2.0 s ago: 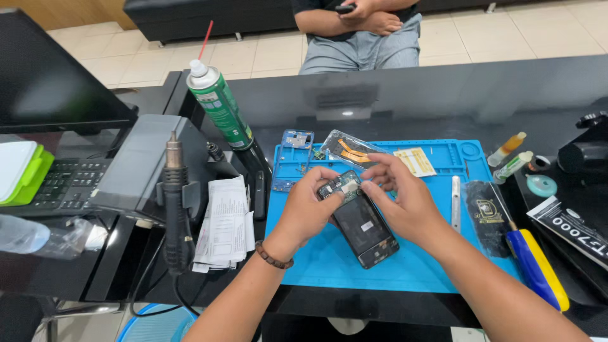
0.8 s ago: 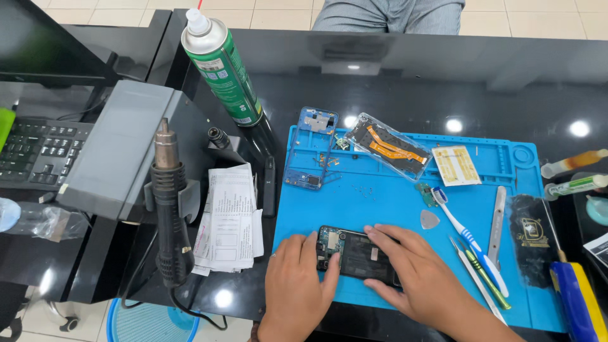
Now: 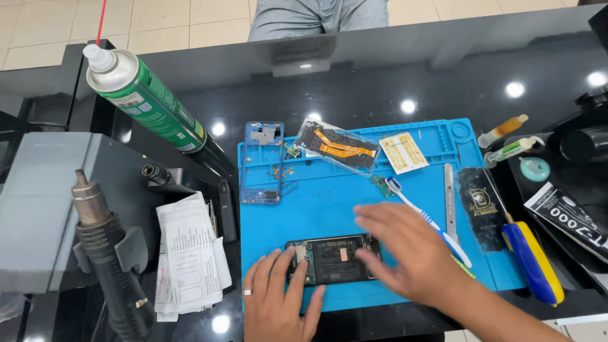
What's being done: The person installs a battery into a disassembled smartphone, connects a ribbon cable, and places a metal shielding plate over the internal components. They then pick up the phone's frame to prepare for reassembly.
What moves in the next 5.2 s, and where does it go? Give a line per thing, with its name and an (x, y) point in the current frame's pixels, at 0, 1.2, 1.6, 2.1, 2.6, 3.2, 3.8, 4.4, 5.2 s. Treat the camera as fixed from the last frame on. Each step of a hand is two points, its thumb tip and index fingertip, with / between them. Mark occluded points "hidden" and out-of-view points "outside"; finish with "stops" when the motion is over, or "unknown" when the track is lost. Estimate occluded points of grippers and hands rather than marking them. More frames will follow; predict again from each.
disassembled black smartphone body: (333, 260) (331, 248) stops
phone battery: (403, 152) (339, 269) (339, 279) (332, 280) (350, 292) (342, 287) (346, 278) (346, 272) (353, 271)
left hand: (325, 288)/(305, 263) (314, 288)/(317, 277) (315, 280)/(321, 284) (306, 284)/(308, 269) (298, 303)/(313, 279) (312, 302)/(314, 279) (316, 288)/(316, 286) (319, 277)/(319, 270) (320, 287)/(318, 278)
right hand: (356, 254)/(354, 223) (330, 290)/(337, 242) (354, 285)/(350, 280) (349, 285)/(340, 274) (360, 320)/(355, 309) (342, 321)/(336, 303) (342, 307)/(352, 275) (341, 297)/(349, 270) (345, 300)/(363, 266)

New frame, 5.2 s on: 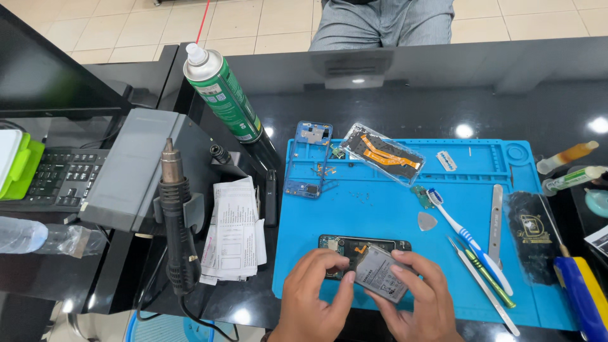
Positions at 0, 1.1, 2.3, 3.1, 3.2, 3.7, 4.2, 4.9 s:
left hand: (350, 272)/(349, 265) (349, 267)/(349, 271) (358, 274)/(352, 264) (349, 269)/(345, 271) (344, 273)/(341, 274) (354, 272)/(352, 261) (357, 271)/(355, 275) (363, 266)/(354, 273)
right hand: (371, 296)/(394, 265) (379, 302)/(378, 270) (374, 290)/(396, 261) (374, 294)/(391, 269) (371, 297)/(391, 265) (372, 296)/(394, 262) (373, 298)/(394, 265) (372, 293)/(391, 260)

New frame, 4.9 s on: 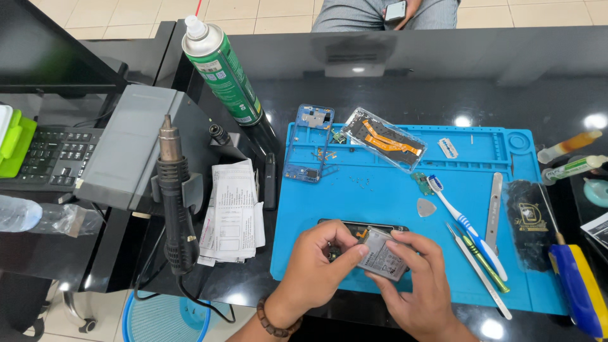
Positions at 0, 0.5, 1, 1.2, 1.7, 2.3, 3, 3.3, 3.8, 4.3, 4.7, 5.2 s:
disassembled black smartphone body: (362, 231) (354, 243) (356, 242) (355, 241) (353, 240) (350, 239) stops
phone battery: (383, 254) (406, 233) (368, 242) (368, 242) (366, 243) (361, 243) stops
left hand: (364, 247)/(355, 254) (318, 249)/(315, 230) (334, 255)/(326, 234) (334, 254)/(327, 233) (342, 269)/(337, 255) (341, 269)/(335, 252) (341, 267)/(333, 248) (339, 264)/(333, 248) (338, 264)/(332, 248) (338, 264)/(334, 248) (339, 262)/(333, 247) (348, 266)/(332, 234)
right hand: (371, 275)/(391, 242) (398, 255)/(404, 221) (360, 261)/(359, 239) (360, 261)/(357, 242) (357, 261)/(351, 241) (342, 254)/(336, 228) (346, 258)/(340, 230) (345, 258)/(340, 231) (342, 255)/(334, 228) (344, 256)/(335, 229) (349, 265)/(342, 231) (346, 263)/(342, 232)

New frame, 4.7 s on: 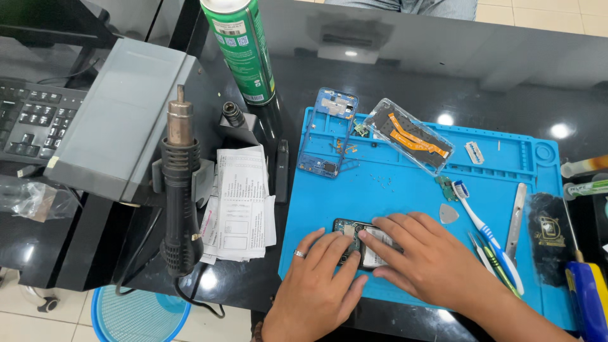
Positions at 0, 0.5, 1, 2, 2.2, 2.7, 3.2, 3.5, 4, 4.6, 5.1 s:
disassembled black smartphone body: (368, 243) (367, 243) (366, 243) (386, 248) (385, 248) (388, 250) (391, 250) (387, 250) (391, 251) (411, 255) (414, 257)
phone battery: (380, 249) (379, 249) (379, 248) (390, 249) (390, 249) (390, 249) (390, 249) (390, 249) (390, 249) (401, 252) (397, 253)
small green circuit board: (446, 187) (446, 187) (446, 187) (446, 187) (446, 187) (446, 187) (446, 187) (446, 187) (448, 181) (472, 259) (445, 251)
left hand: (365, 274)/(359, 256) (375, 278)/(358, 242) (373, 277)/(358, 242) (350, 263)/(349, 249) (357, 265)/(354, 253) (363, 270)/(354, 251) (356, 265)/(349, 242) (356, 266)/(349, 242) (356, 266)/(351, 242) (402, 285)/(401, 248) (410, 278)/(410, 239)
right hand: (371, 275)/(365, 237) (369, 274)/(367, 239) (369, 270)/(365, 238) (407, 284)/(415, 242) (406, 283)/(414, 239) (408, 280)/(416, 240) (489, 229)/(506, 197) (476, 223)/(479, 192) (450, 195)/(463, 164) (488, 268)/(478, 261) (463, 269)/(465, 255)

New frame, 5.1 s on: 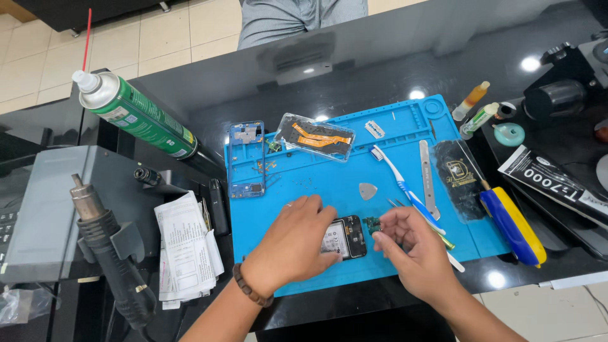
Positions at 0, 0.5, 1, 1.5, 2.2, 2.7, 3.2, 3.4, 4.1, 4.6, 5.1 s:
disassembled black smartphone body: (337, 240) (328, 250) (339, 276) (337, 278) stops
phone battery: (333, 241) (332, 246) (342, 270) stops
small green circuit board: (372, 225) (370, 218) (353, 225) (342, 232) (344, 226) (343, 226) (339, 231) (336, 234) (332, 237) stops
left hand: (339, 259)/(330, 226) (332, 230)/(333, 231) (335, 252)/(330, 234) (333, 255)/(329, 228) (329, 252)/(327, 226) stops
right hand: (378, 235)/(379, 223) (381, 224)/(378, 215) (366, 228)/(361, 222) (357, 228)/(351, 226) (358, 229)/(347, 216) (357, 226)/(348, 218) (351, 228)/(345, 224) (347, 228)/(341, 226) (341, 233)/(335, 229) stops

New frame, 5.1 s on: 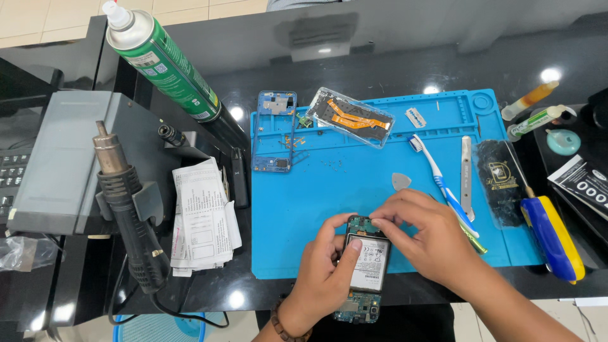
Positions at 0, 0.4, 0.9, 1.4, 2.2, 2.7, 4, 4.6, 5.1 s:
disassembled black smartphone body: (364, 269) (363, 271) (364, 273) (364, 273) (360, 266) (358, 264) (358, 266) (363, 267) (374, 260)
small green circuit board: (364, 226) (362, 228) (364, 231) (363, 232) (358, 232) (357, 230) (356, 235) (358, 241) (365, 240)
left hand: (360, 240)/(361, 218) (354, 234)/(359, 225) (354, 237)/(359, 233) (348, 233)/(361, 241) (346, 240)/(357, 232) (343, 239)/(356, 232) (346, 241)/(357, 241) (347, 243)/(356, 241) (359, 239)/(363, 233)
right hand: (377, 222)/(372, 220) (372, 228)/(372, 220) (371, 231)/(364, 226) (372, 233)/(363, 223) (373, 240)/(360, 233) (371, 238)/(353, 235) (372, 246)/(354, 239) (373, 254)/(363, 240) (386, 254)/(375, 240)

